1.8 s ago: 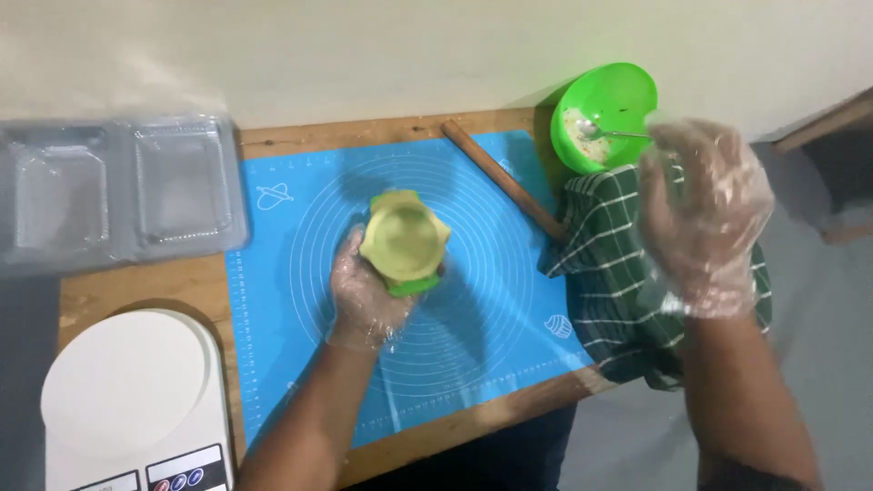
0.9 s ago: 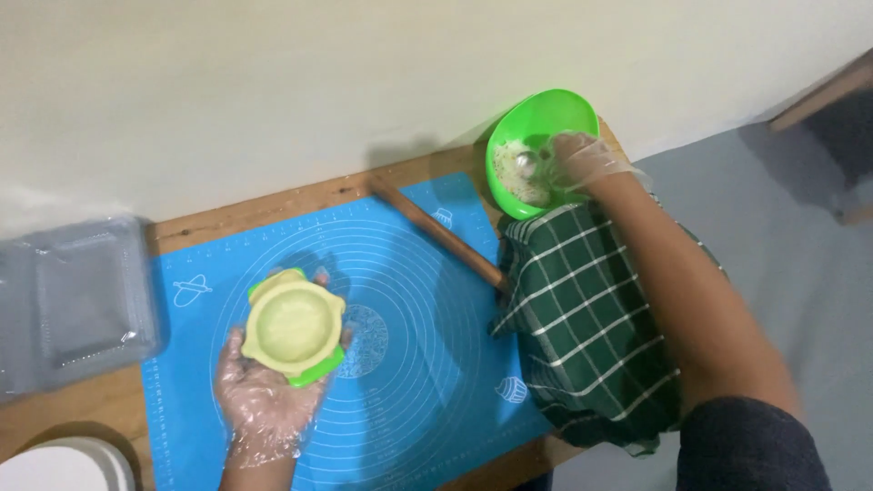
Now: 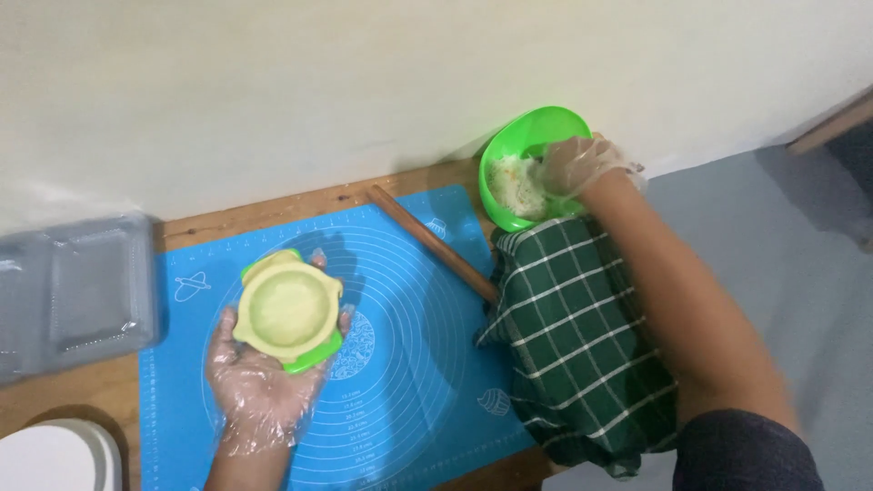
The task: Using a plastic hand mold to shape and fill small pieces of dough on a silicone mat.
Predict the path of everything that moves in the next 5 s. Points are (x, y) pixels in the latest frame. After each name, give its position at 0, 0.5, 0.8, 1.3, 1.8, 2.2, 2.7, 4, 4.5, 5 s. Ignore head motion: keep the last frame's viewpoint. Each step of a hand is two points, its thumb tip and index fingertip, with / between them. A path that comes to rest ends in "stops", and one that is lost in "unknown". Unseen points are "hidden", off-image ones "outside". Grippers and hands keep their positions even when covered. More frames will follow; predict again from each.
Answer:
green plastic hand mold with dough: (289, 311) (395, 239) (456, 207) (473, 212) (470, 215) (468, 214) (463, 215) (440, 227) (326, 294) (289, 316)
metal spoon: (542, 160) (589, 98) (606, 48) (484, 166) (475, 179) (478, 180) (473, 200) (547, 158) (500, 183) (411, 231)
left hand: (229, 307)/(288, 258) (346, 223)/(390, 199) (411, 184)/(453, 173) (431, 190)/(471, 177) (430, 193)/(469, 179) (428, 190)/(469, 177) (425, 193)/(466, 180) (395, 198)/(442, 189) (272, 278)/(333, 248) (243, 311)/(283, 285)
right hand: (529, 162)/(556, 164) (572, 98)/(595, 122) (586, 51)/(618, 71) (480, 160)/(510, 169) (485, 161)/(510, 194) (499, 177)/(506, 196) (476, 200)/(498, 205) (556, 132)/(563, 163) (524, 168)/(508, 158) (271, 328)/(273, 312)

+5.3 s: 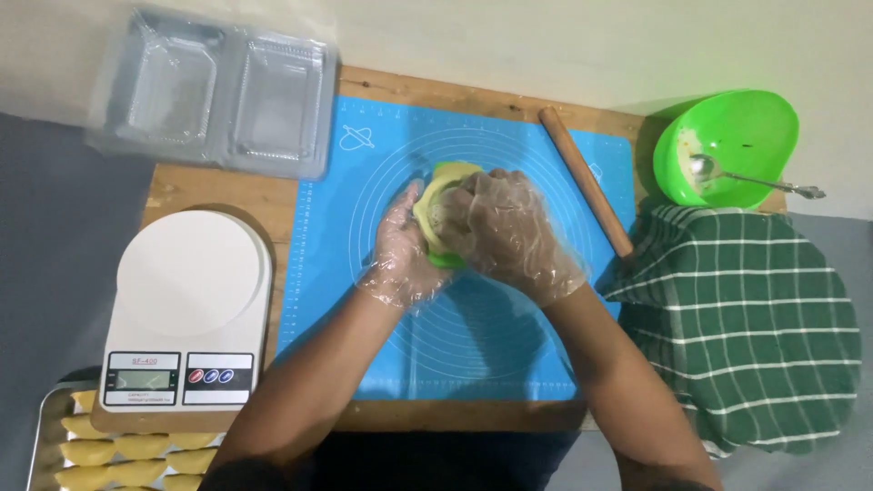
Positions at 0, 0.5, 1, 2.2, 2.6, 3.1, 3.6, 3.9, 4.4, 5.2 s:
green plastic hand mold with dough: (447, 214) (454, 218) (454, 218) (459, 218) (460, 218) (462, 224) stops
left hand: (419, 181)/(465, 184) (426, 185)/(467, 190) (425, 184)/(472, 193) (420, 188)/(468, 191) (423, 186)/(470, 187) (436, 195)/(471, 201) (428, 186)/(475, 193) (425, 181)/(475, 191) (428, 185)/(474, 196) (423, 182)/(462, 179)
right hand: (442, 225)/(459, 204) (447, 216)/(464, 212) (445, 239)/(444, 209) (480, 222)/(481, 201) (503, 217)/(501, 202) (458, 235)/(465, 186) (503, 224)/(496, 191) (513, 203)/(504, 189) (506, 198)/(506, 179) (482, 211)/(494, 185)

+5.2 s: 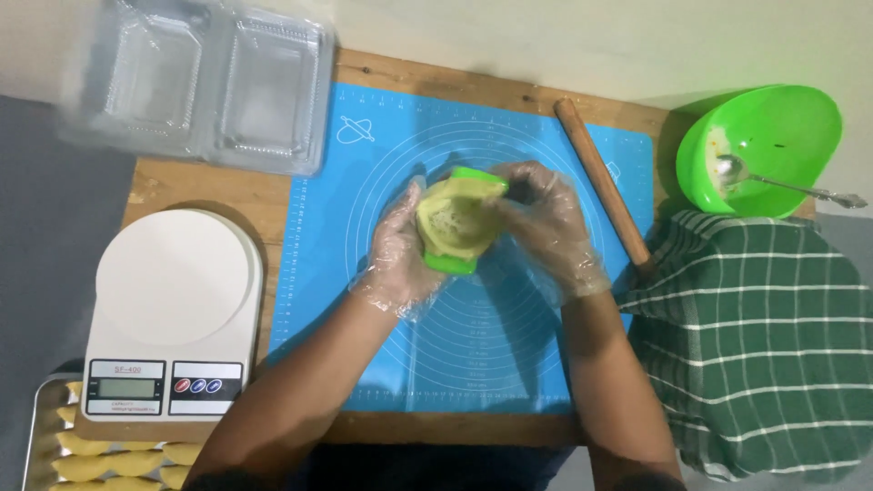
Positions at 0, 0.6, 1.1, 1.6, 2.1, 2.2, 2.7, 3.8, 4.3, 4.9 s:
green plastic hand mold with dough: (460, 220) (464, 211) (507, 240) (520, 260) (497, 255) (487, 252) stops
left hand: (416, 174)/(458, 170) (422, 185)/(458, 158) (529, 263)/(489, 221) (533, 285)/(505, 250) (491, 246)/(504, 243) (474, 243)/(475, 232) (460, 227)/(513, 233) (486, 232)/(490, 246) (489, 228)/(503, 257) (480, 227)/(483, 233)
right hand: (479, 204)/(492, 176) (471, 249)/(489, 187) (579, 240)/(531, 213) (592, 230)/(541, 241) (513, 232)/(520, 217) (512, 233)/(508, 219) (509, 228)/(511, 228) (521, 238)/(512, 239) (506, 230)/(510, 236) (487, 244)/(495, 267)

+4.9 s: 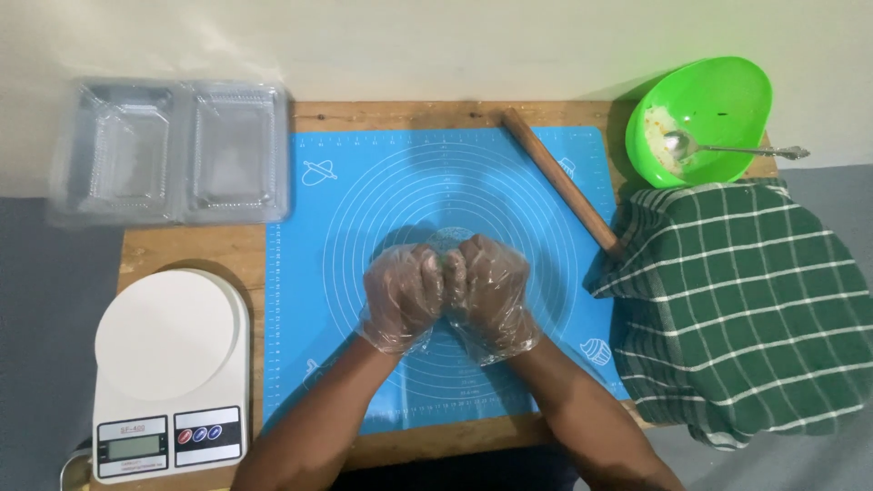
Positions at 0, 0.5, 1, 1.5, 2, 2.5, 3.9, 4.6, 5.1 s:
left hand: (426, 240)/(421, 245) (416, 248)/(417, 238) (432, 251)/(434, 251) (427, 257)/(427, 254) (411, 237)/(410, 239) (443, 251)/(432, 249) (424, 251)/(411, 241) (402, 236)/(409, 237) (437, 254)/(426, 249)
right hand: (441, 256)/(457, 276) (476, 240)/(455, 241) (465, 243)/(445, 240) (461, 258)/(437, 248) (486, 237)/(456, 247) (440, 257)/(424, 248) (441, 249)/(453, 277) (440, 236)/(445, 249) (451, 243)/(446, 256)

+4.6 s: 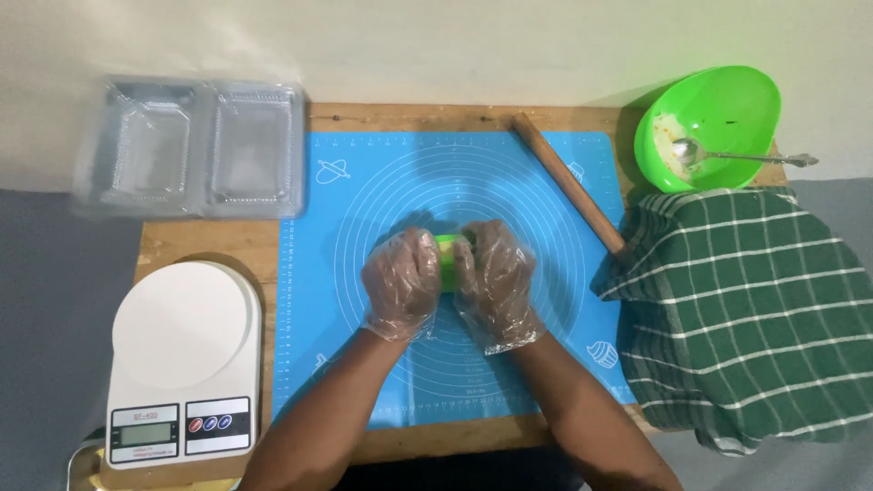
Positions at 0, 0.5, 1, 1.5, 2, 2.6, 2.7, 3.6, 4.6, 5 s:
left hand: (414, 229)/(420, 230) (448, 248)/(437, 242) (436, 240)/(427, 244) (451, 232)/(431, 228) (428, 242)/(426, 236) (450, 243)/(453, 252) (451, 242)/(449, 245) (436, 244)/(430, 242) (437, 247)/(428, 244) (441, 245)/(438, 244)
right hand: (451, 230)/(457, 239) (462, 237)/(458, 245) (456, 256)/(452, 247) (449, 244)/(465, 262) (458, 241)/(440, 234) (482, 259)/(500, 266) (454, 250)/(464, 276) (452, 255)/(445, 242) (449, 253)/(452, 245) (456, 249)/(473, 264)

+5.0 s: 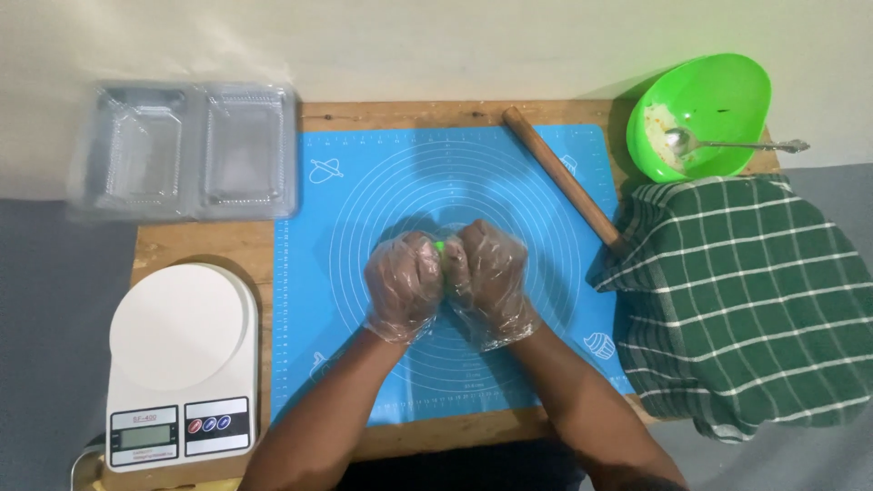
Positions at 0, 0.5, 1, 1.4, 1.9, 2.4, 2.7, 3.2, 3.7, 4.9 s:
green plastic hand mold with dough: (441, 255) (447, 249) (448, 225) (453, 233) (450, 236) (450, 236) (449, 233) (448, 235) stops
left hand: (436, 236)/(432, 235) (414, 232)/(426, 214) (462, 241)/(424, 201) (476, 247)/(457, 213) (465, 236)/(461, 216) (459, 228)/(458, 214) (451, 227)/(450, 211) (451, 228)/(453, 212) (451, 232)/(450, 213) (450, 241)/(455, 217)
right hand: (451, 241)/(468, 256) (492, 214)/(473, 231) (495, 215)/(489, 202) (452, 248)/(467, 228) (469, 231)/(473, 226) stops

